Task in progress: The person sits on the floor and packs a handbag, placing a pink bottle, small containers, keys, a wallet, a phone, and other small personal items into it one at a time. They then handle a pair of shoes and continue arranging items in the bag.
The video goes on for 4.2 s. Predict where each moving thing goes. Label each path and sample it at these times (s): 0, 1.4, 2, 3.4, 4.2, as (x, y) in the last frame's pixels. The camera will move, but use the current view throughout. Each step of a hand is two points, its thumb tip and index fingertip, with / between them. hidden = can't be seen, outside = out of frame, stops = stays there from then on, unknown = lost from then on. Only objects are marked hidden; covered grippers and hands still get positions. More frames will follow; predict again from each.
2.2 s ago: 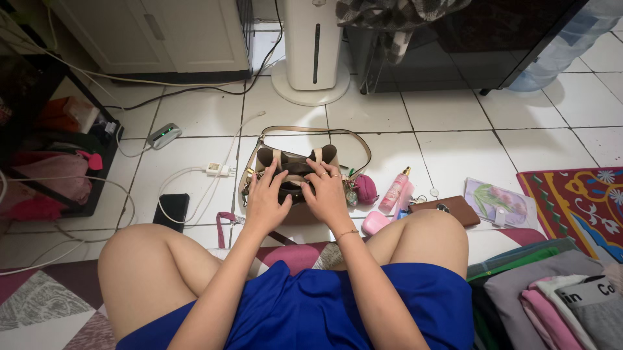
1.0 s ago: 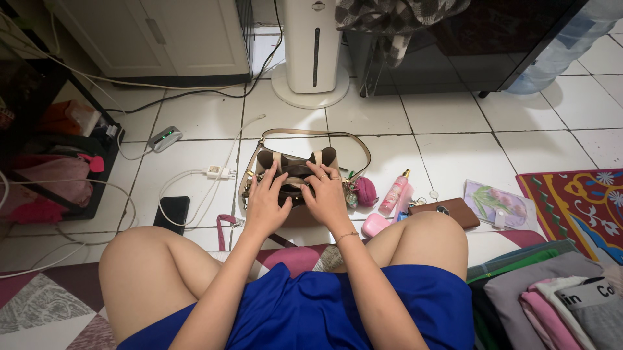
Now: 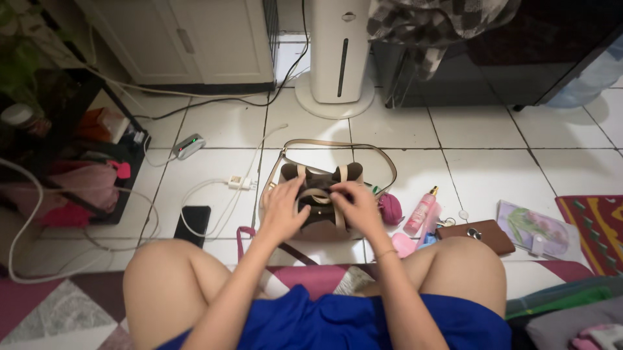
beige and brown handbag: (319, 199) (318, 218) (322, 206) (311, 201) (311, 201)
pink bottle with gold cap: (421, 213) (421, 213) hidden (294, 183) (324, 296)
left hand: (309, 208)/(302, 174) (311, 273)/(328, 246) (296, 227)/(298, 215) (299, 207)/(304, 190) (315, 301)/(321, 290)
right hand: (334, 197)/(334, 190) (349, 173)/(344, 163) (417, 196)/(433, 193) (384, 241)/(405, 226) (406, 223)/(418, 225)

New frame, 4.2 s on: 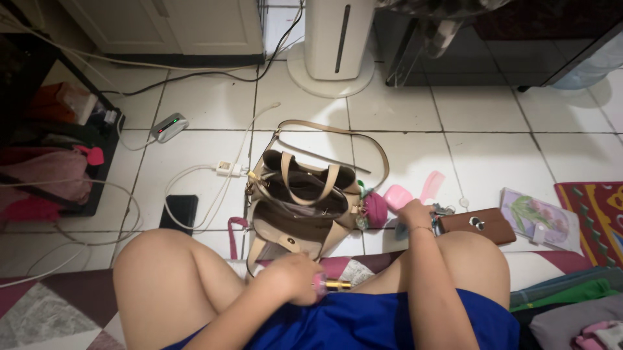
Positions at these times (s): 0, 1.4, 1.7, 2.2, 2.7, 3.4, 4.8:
beige and brown handbag: (304, 204) (311, 192) (311, 194) (330, 199) (323, 193) stops
pink bottle with gold cap: (319, 284) (327, 284) (323, 285) (323, 275) (269, 183) (282, 196) (300, 201)
left hand: (312, 293)/(318, 280) (313, 294)/(320, 277) (309, 295)/(310, 281) (317, 277)/(333, 266) (288, 194)/(284, 188) (261, 179)/(241, 158) (276, 186)/(261, 183)
right hand: (401, 207)/(412, 209) (288, 213)/(284, 207) (269, 202)/(264, 190) (315, 233)/(321, 234) (426, 167)/(421, 171) (291, 215)/(293, 183) (384, 203)/(400, 185)

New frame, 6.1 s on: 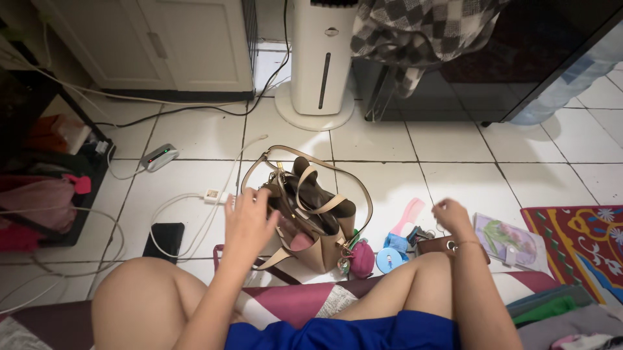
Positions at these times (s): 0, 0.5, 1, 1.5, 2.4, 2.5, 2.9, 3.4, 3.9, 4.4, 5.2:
pink comb: (409, 215) (401, 223) (385, 168) (332, 163) (283, 225) (283, 225) (283, 225) hidden hidden hidden hidden
round blue container: (389, 261) (389, 261) (389, 261) (389, 261) (389, 261) (389, 261) (384, 261) (288, 221) hidden hidden hidden
bunch of keys: (421, 235) (421, 235) (421, 235) (421, 235) (421, 235) (421, 235) (421, 235) (421, 235) (421, 235) (410, 233) (365, 194)
left hand: (274, 213)/(264, 195) (279, 236)/(265, 203) (302, 229)/(302, 210) (297, 218)/(295, 197) (280, 242)/(275, 235) (281, 241)/(276, 234) (278, 229)/(265, 223) (280, 226)/(275, 227) (296, 226)/(283, 221) (286, 228)/(281, 219) (279, 221)/(273, 214)
right hand: (433, 207)/(435, 208) (395, 212)/(409, 213) (392, 178)/(385, 177) (335, 172)/(330, 173) (338, 222)/(351, 229) (379, 239)/(384, 233) (380, 256)/(377, 245) (291, 216)/(299, 217) (374, 204)/(381, 212) (400, 232)/(406, 228) (373, 183)/(366, 184)

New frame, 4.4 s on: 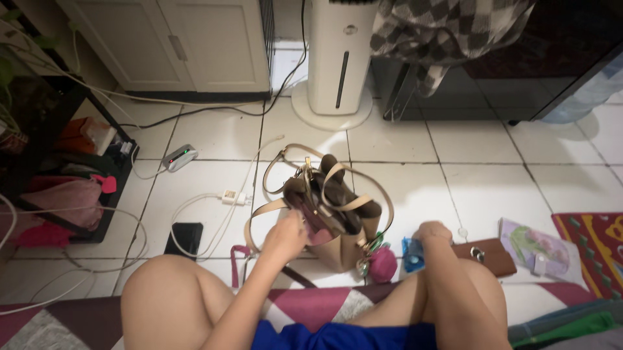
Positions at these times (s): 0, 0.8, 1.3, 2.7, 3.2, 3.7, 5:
beige and brown handbag: (331, 214) (326, 217) (321, 219) (324, 222) (325, 219) (324, 218) (299, 212)
bunch of keys: (428, 236) (382, 198) (335, 187) hidden hidden hidden hidden
blue plastic packet: (413, 254) (413, 254) (413, 254) (413, 254) (413, 254) (415, 249) (318, 219)
left hand: (302, 229)/(296, 220) (295, 222)/(288, 214) (298, 223)/(287, 210) (307, 222)/(300, 211) (321, 230)/(314, 219) (311, 250)/(315, 241) (316, 233)/(321, 223)
right hand: (418, 235)/(424, 231) (391, 186)/(384, 187) (340, 173)/(332, 175) (307, 193)/(309, 181) (432, 223)/(437, 226) (408, 236)/(414, 231) (327, 212)/(327, 210)

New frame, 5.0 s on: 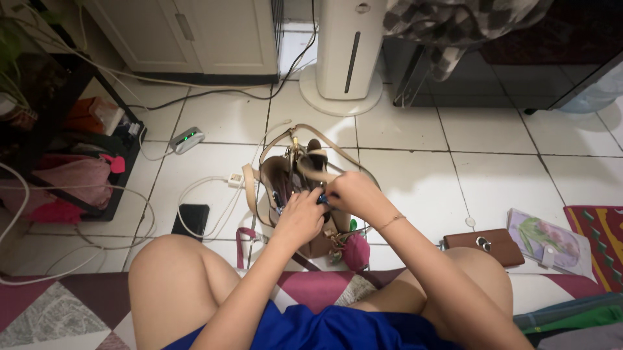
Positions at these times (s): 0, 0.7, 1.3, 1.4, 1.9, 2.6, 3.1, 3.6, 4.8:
beige and brown handbag: (304, 194) (302, 194) (314, 199) (313, 198) (297, 206) (297, 206) (313, 199) (320, 199) (315, 196)
brown leather wallet: (484, 247) (484, 247) (477, 249) (474, 236) (324, 213) (313, 163) (367, 143) (404, 153) (307, 171)
left hand: (320, 218)/(326, 208) (315, 215)/(318, 208) (311, 209)/(317, 186) (309, 209)/(316, 187) (306, 200)/(306, 177) (327, 196)/(309, 159) (307, 187)/(308, 186) (313, 198)/(328, 186) (302, 183)/(291, 176)
right hand: (332, 198)/(332, 195) (328, 212)/(324, 208) (481, 254)/(481, 239) (474, 242)/(478, 224) (323, 219)/(317, 202) (320, 159)/(331, 145) (365, 161)/(355, 136) (399, 161)/(389, 148) (324, 200)/(323, 171)

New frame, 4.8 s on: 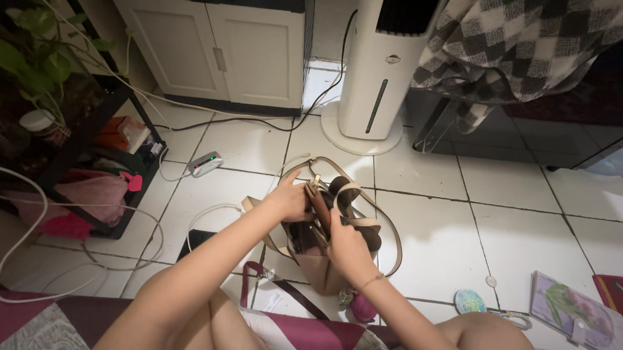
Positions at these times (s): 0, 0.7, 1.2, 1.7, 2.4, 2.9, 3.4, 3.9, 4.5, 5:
round pastel blue case with strap: (469, 302) (469, 302) (469, 302) (469, 302) (453, 297) (360, 189) hidden hidden hidden hidden
purple floral notebook: (571, 312) (571, 312) (571, 312) (571, 312) (571, 312) (571, 312) (571, 312) (571, 312) (571, 312) (521, 290)
left hand: (312, 218)/(302, 209) (307, 211)/(322, 168) (304, 215)/(313, 166) (301, 239)/(319, 235) (306, 240)/(316, 228) (285, 186)/(283, 179) (289, 212)/(280, 205) (292, 211)/(295, 216) (286, 207)/(292, 204) (285, 208)/(285, 215)
right hand: (334, 239)/(336, 209) (324, 215)/(324, 206) (318, 219)/(317, 210) (427, 215)/(414, 216) (455, 299)/(451, 290) (366, 190)/(365, 183) (299, 206)/(303, 204) (302, 248)/(295, 218) (508, 254)/(523, 255) (457, 263)/(472, 269)

